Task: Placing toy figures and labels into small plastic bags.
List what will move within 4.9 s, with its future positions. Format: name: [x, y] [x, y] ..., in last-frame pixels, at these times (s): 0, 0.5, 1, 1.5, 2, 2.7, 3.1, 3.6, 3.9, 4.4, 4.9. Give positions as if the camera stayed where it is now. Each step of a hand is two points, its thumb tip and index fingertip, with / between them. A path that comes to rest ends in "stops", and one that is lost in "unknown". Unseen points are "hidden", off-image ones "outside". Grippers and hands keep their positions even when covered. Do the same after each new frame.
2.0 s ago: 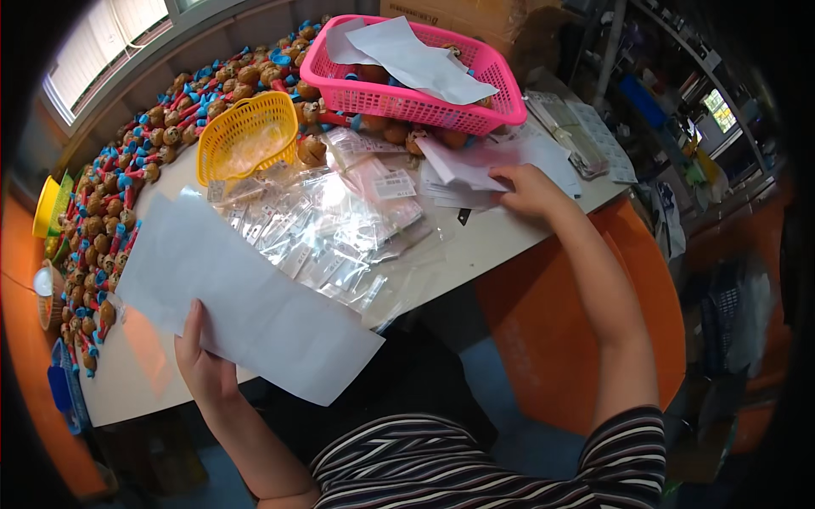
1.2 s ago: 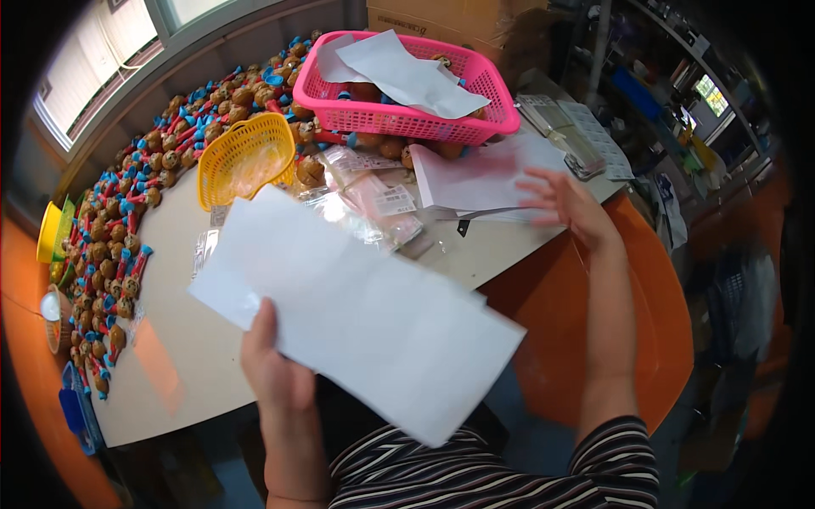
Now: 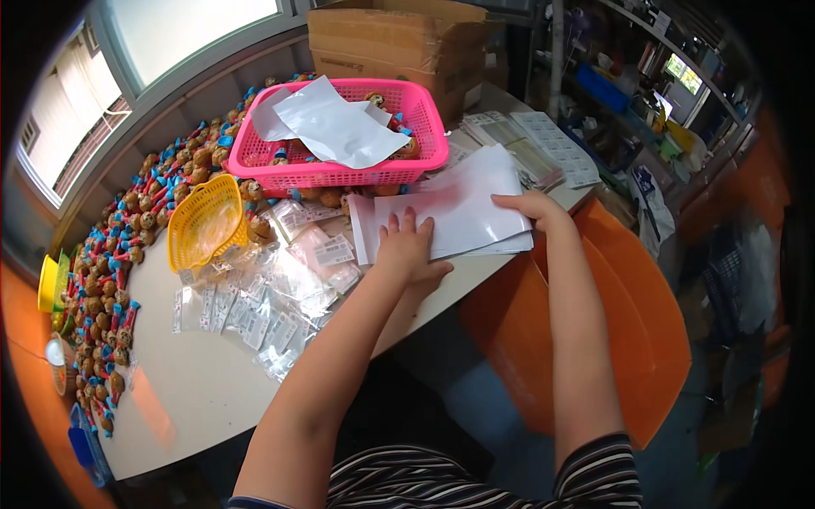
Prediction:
few white backing sheets: [452, 214] [517, 222] hidden hidden hidden hidden hidden hidden hidden hidden hidden
stack of white backing sheets: [439, 211] [513, 219] [499, 192] [473, 219] [474, 224] [454, 204] [453, 205] [463, 250] [458, 248] [453, 253] [444, 244]
white backing sheet: [337, 123] [337, 123] [337, 123] [337, 123] [337, 123] [337, 123] [337, 123] [331, 101] [441, 80] [442, 243] [451, 235]
left hand: [443, 269]/[426, 219] [435, 227]/[392, 187] [415, 213]/[402, 200] [396, 233]/[386, 221] [405, 235]/[397, 220] [401, 221]/[385, 197] [387, 224]/[377, 211] [315, 118]/[319, 112] [362, 120]/[390, 106] [365, 233]/[357, 228] [389, 143]/[369, 108]
right hand: [494, 195]/[497, 204] [587, 226]/[586, 218] [551, 215]/[557, 201] [547, 213]/[555, 174] [536, 208]/[540, 198] [505, 225]/[513, 200] [505, 212]/[509, 196] [524, 244]/[520, 237] [509, 240]/[505, 233] [514, 230]/[505, 234] [507, 241]/[505, 233]

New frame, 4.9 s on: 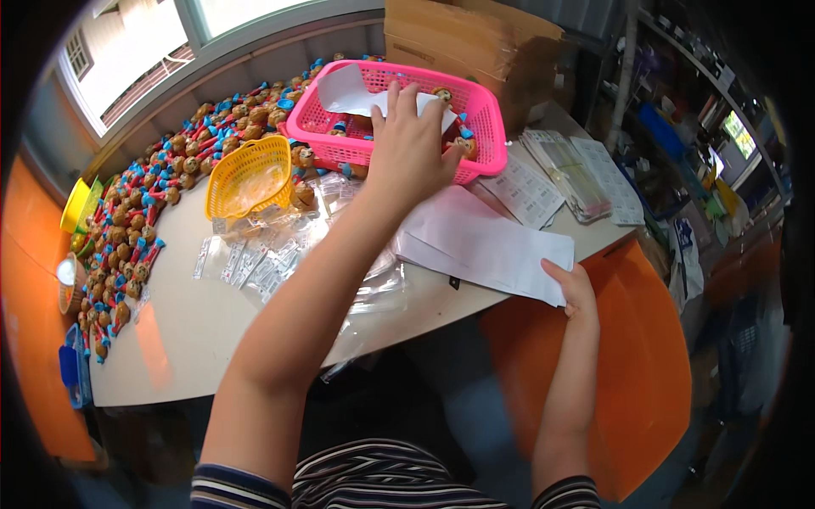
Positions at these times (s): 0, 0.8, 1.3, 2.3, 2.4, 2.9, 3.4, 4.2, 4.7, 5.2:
stack of white backing sheets: [481, 252] [482, 252] [491, 248] [531, 217] [536, 219] [539, 232] [395, 123] [597, 162] stops
curled white backing sheet: [376, 99] [395, 101] [477, 233] hidden hidden hidden hidden hidden hidden hidden
pink plastic basket: [396, 122] [396, 122] [396, 122] [396, 122] [396, 122] [396, 122] [396, 122] [399, 124] [501, 127] [613, 176]
left hand: [451, 139]/[438, 101] [400, 105]/[396, 101] [530, 288]/[505, 251] [462, 214]/[420, 167] [445, 215]/[432, 184] [464, 223]/[455, 186] [334, 98]/[302, 77] [363, 164]/[369, 158] [421, 134]/[441, 108] [227, 279]/[208, 248]
right hand: [543, 262]/[542, 254] [541, 266]/[541, 259] [556, 262]/[548, 259] [602, 244]/[602, 235] [607, 257]/[612, 242] [609, 262]/[614, 244] [471, 104]/[496, 95] [517, 190]/[535, 183] [610, 211]/[599, 196] [655, 224]/[652, 223]

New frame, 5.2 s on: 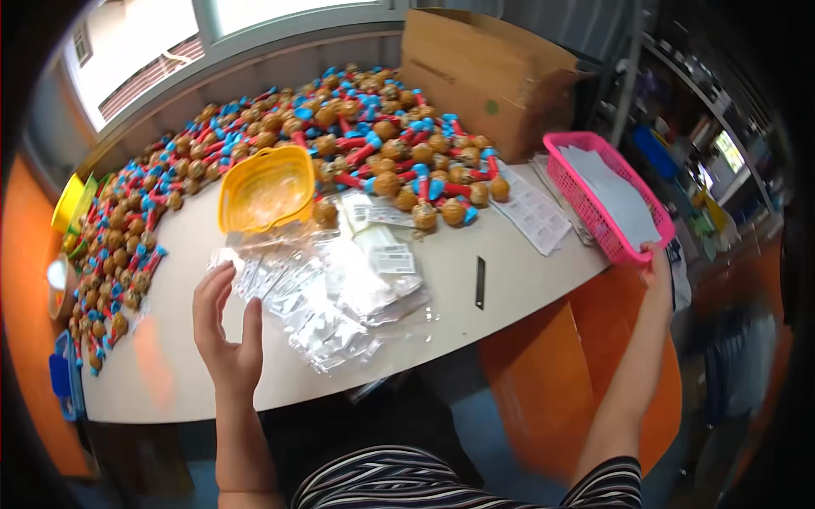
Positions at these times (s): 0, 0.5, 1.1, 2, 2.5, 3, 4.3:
pink plastic basket: [607, 199] [589, 187] [578, 192] stops
sheet of barcode labels: [530, 210] [530, 210] [525, 201] [307, 244] [223, 351] [222, 369] [194, 373]
left hand: [251, 303]/[232, 270] [215, 364]/[204, 348] [226, 369]/[224, 359] [249, 370]/[267, 340] [216, 366]/[229, 348] [214, 363]/[227, 345] [230, 388]/[223, 366]
right hand: [643, 241]/[641, 240] [635, 211]/[663, 229] [536, 232]/[546, 230] [390, 317]/[363, 287] [269, 360]/[259, 324] [256, 372]/[242, 356] [247, 380]/[234, 375]

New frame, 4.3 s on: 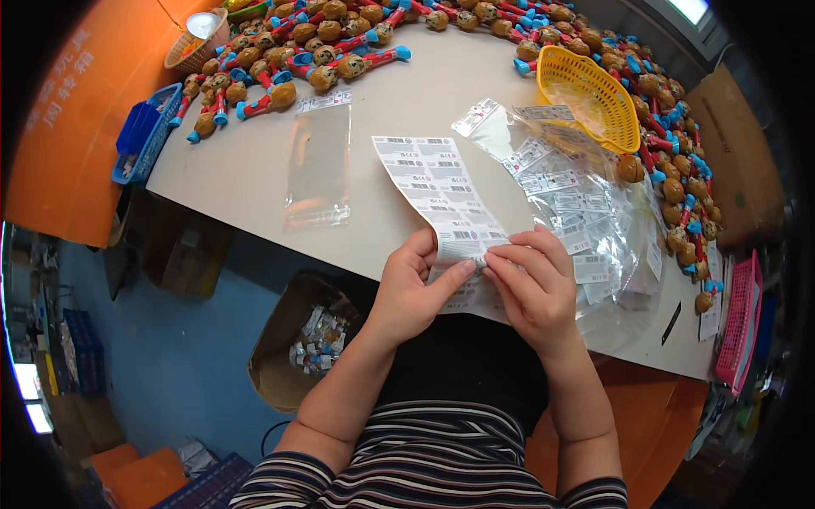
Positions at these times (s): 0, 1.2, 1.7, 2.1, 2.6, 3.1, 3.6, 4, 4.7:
sheet of barcode labels: [448, 223] [456, 229] [456, 230] [469, 234] [460, 218] [485, 193] stops
clear plastic bag: [320, 160] [320, 160] [320, 160] [320, 160] [320, 160] [327, 163] [400, 217] [401, 225] [401, 225]
barcode sticker: [461, 260] [461, 260] [451, 262] [459, 264] [519, 312] [507, 205] [444, 176] [429, 237] [425, 234]
left hand: [471, 267]/[469, 234] [448, 239]/[452, 227] [450, 239]/[453, 226] [451, 242]/[449, 232] [444, 222]/[440, 207] [352, 221]/[323, 198] [442, 297]/[415, 260] [386, 234]/[367, 209] [391, 229]/[373, 212]
right hand: [496, 272]/[495, 259] [485, 272]/[487, 258] [483, 272]/[481, 261] [480, 286]/[481, 280] [538, 317]/[547, 303] [493, 277]/[524, 229] [459, 247]/[475, 191] [454, 216]/[457, 213] [430, 208]/[438, 209]

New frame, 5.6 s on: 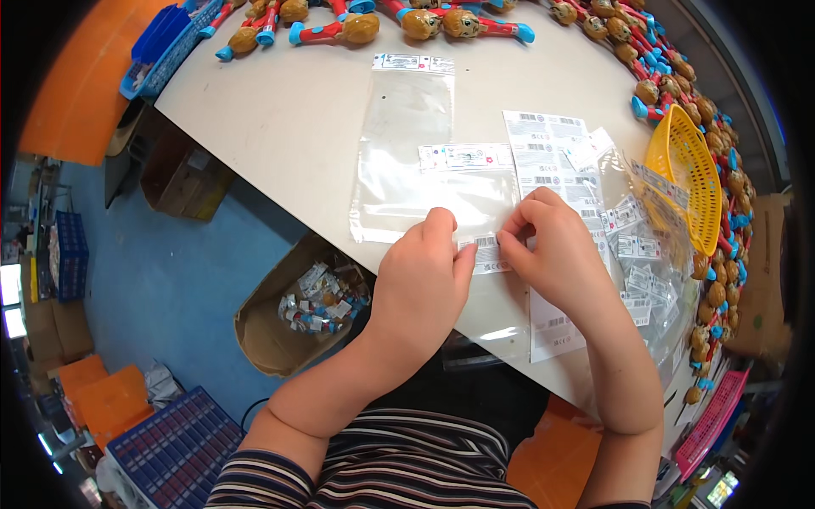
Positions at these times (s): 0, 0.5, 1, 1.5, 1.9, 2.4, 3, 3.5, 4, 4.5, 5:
sheet of barcode labels: [556, 227] [556, 227] [556, 227] [556, 227] [530, 251] [512, 258] [501, 263] [520, 261] [530, 270] [540, 248] [526, 239]
clear plastic bag: [474, 248] [464, 238] [462, 244] [657, 331] [665, 336] stops
barcode sticker: [481, 253] [667, 335] stops
barcode sticker: [513, 385] [513, 385] [513, 385] [513, 385] [513, 385] [513, 385] [513, 385] [493, 383] [496, 387] [559, 393] [504, 367]
left hand: [466, 257]/[448, 236] [472, 321]/[485, 261] [454, 320]/[458, 268] [545, 339]/[569, 285] [498, 350]/[511, 316] [493, 356]/[489, 351] [498, 373]/[509, 330] [494, 336]/[506, 311] [491, 310]/[491, 310] [521, 298]/[516, 299] [504, 366]/[490, 301]
right hand: [510, 236]/[520, 237] [499, 264]/[488, 223] [475, 246]/[494, 212] [671, 323]/[681, 307] [570, 317]/[617, 280] [532, 356]/[550, 323] [520, 373]/[528, 363] [517, 369]/[522, 363] [516, 383]/[521, 384] [588, 385]/[604, 385] [536, 353]/[539, 349]

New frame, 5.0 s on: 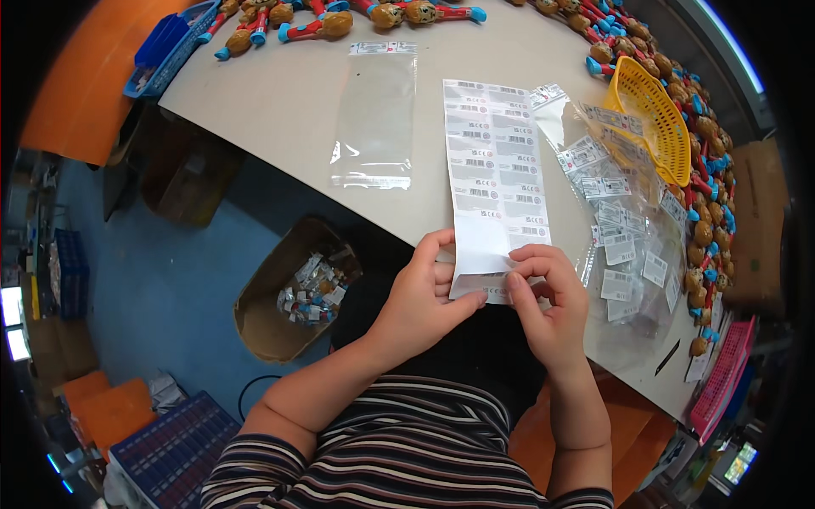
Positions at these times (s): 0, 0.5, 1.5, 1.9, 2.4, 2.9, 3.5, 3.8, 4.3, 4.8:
sheet of barcode labels: [497, 188] [496, 186] [531, 185] stops
clear plastic bag: [377, 116] [377, 116] [401, 148] [415, 158] [415, 158] [415, 158] [415, 159] [409, 157] [402, 162] [469, 177]
barcode sticker: [481, 288] [475, 272] [551, 170] [440, 183] [422, 165] [420, 166] [424, 168] [421, 162] hidden hidden
left hand: [485, 297]/[464, 238] [499, 293]/[476, 242] [421, 232]/[394, 184] [405, 176]/[392, 144] [399, 154]/[384, 134] [397, 156]/[385, 140] [392, 163]/[395, 132] [394, 175]/[405, 128] [376, 183]/[376, 134] [393, 181]/[382, 148]
right hand: [515, 279]/[517, 275] [507, 269]/[511, 266] [550, 238]/[566, 196] [468, 165]/[468, 169] [446, 150]/[449, 159] [442, 153]/[446, 164] [446, 159]/[465, 127] [447, 204]/[456, 162] [432, 150]/[444, 132] [467, 160]/[483, 111]

